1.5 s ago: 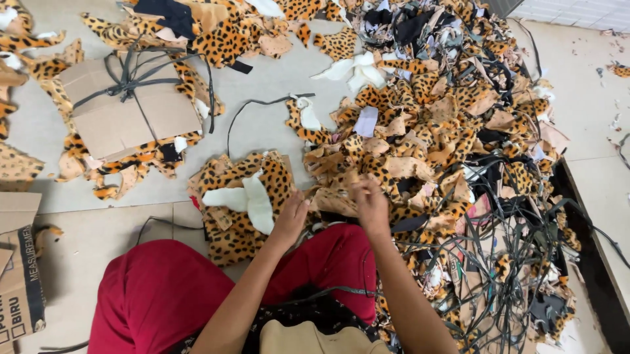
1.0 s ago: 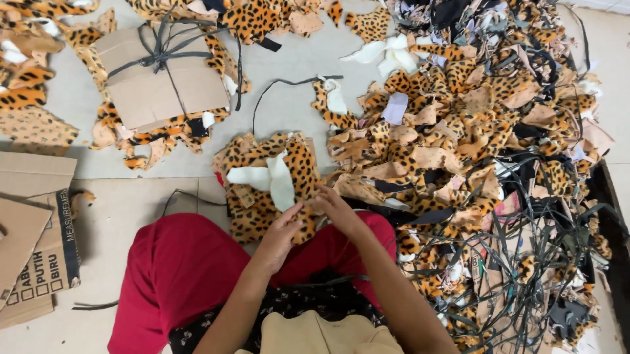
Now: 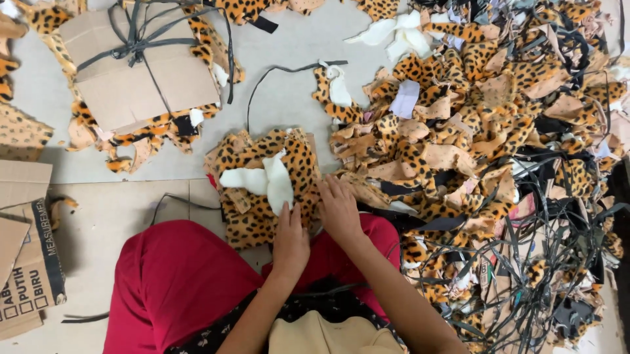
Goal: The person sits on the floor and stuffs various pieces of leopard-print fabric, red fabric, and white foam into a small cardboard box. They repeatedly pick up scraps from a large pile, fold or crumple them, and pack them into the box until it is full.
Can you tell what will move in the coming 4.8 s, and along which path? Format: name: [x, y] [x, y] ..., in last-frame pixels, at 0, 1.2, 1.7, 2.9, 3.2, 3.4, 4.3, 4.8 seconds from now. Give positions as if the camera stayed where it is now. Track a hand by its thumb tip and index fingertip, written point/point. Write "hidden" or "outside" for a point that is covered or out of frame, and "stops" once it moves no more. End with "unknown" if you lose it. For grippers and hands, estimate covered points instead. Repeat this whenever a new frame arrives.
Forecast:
small leopard-print fabric scrap: [309, 202] [331, 188] hidden hidden hidden hidden hidden hidden
wide leopard-print fabric scrap: [362, 191] [375, 191] [343, 213] [249, 215] [253, 213] [252, 215] [272, 221] [272, 221]
orange leopard-print fabric scrap: hidden hidden hidden hidden hidden hidden [407, 182] [434, 177]
left hand: [303, 226]/[297, 202] [343, 225]/[339, 198] [353, 220]/[340, 206] [247, 215]/[231, 192] [260, 221]/[250, 200] unknown
right hand: [318, 201]/[314, 179] [390, 198]/[395, 194] [342, 243]/[348, 246] [263, 215]/[261, 194] [260, 222]/[252, 199] [260, 225]/[252, 201] [388, 184]/[391, 177] [421, 172]/[420, 171]

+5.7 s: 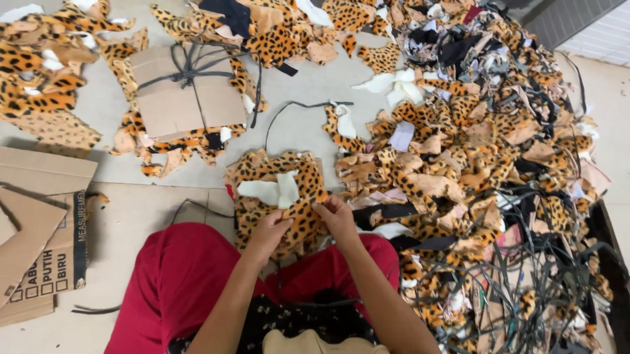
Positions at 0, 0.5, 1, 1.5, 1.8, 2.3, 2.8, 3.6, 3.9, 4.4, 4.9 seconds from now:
orange leopard-print fabric scrap: [304, 211] [288, 175] [284, 177] [285, 184] [294, 178] stops
narrow leopard-print fabric strip: [411, 193] [411, 193] [411, 193] [411, 193] [411, 193] [413, 200] [370, 215] [325, 237] [321, 258] [283, 192] [251, 198]
left hand: [296, 219]/[292, 212] [265, 179]/[260, 166] [273, 201]/[268, 181] [278, 211]/[273, 192] [313, 214]/[303, 195] [397, 231]/[386, 211] [361, 220]/[355, 213] [323, 247]/[313, 235] [318, 250]/[312, 240] [260, 223]/[263, 215] [246, 215]/[244, 208]
right hand: [312, 205]/[321, 208] [309, 174]/[315, 176] [279, 197]/[280, 178] [278, 203]/[282, 185] [310, 212]/[310, 191] [418, 218]/[425, 206] [363, 236]/[360, 234] [330, 240]/[328, 241] [332, 232]/[322, 237] [297, 183]/[303, 191] [260, 215]/[265, 214]

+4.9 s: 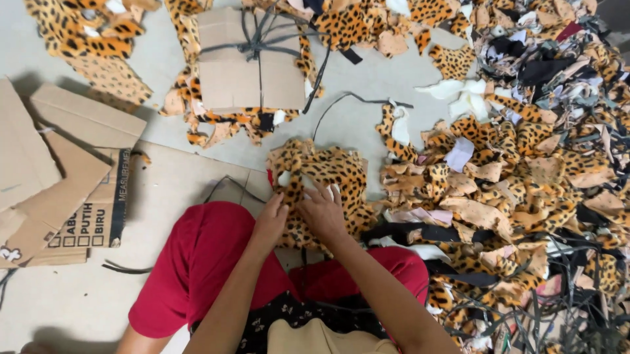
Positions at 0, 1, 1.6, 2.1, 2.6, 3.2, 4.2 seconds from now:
narrow leopard-print fabric strip: [293, 187] [284, 176] stops
folded leopard-print fabric scrap: [436, 183] [436, 183] [436, 183] [436, 183] [438, 199] [423, 246] [371, 259]
left hand: [285, 203]/[281, 193] [297, 216]/[287, 194] [313, 219]/[303, 195] [402, 235]/[402, 210] [413, 217]/[402, 204] [429, 250]/[429, 232] [370, 278]/[378, 262]
right hand: [298, 204]/[302, 203] [290, 188]/[290, 169] [322, 199]/[323, 177] [417, 207]/[425, 196] [418, 226]/[424, 218] [444, 242]/[432, 241] [385, 236]/[375, 235]

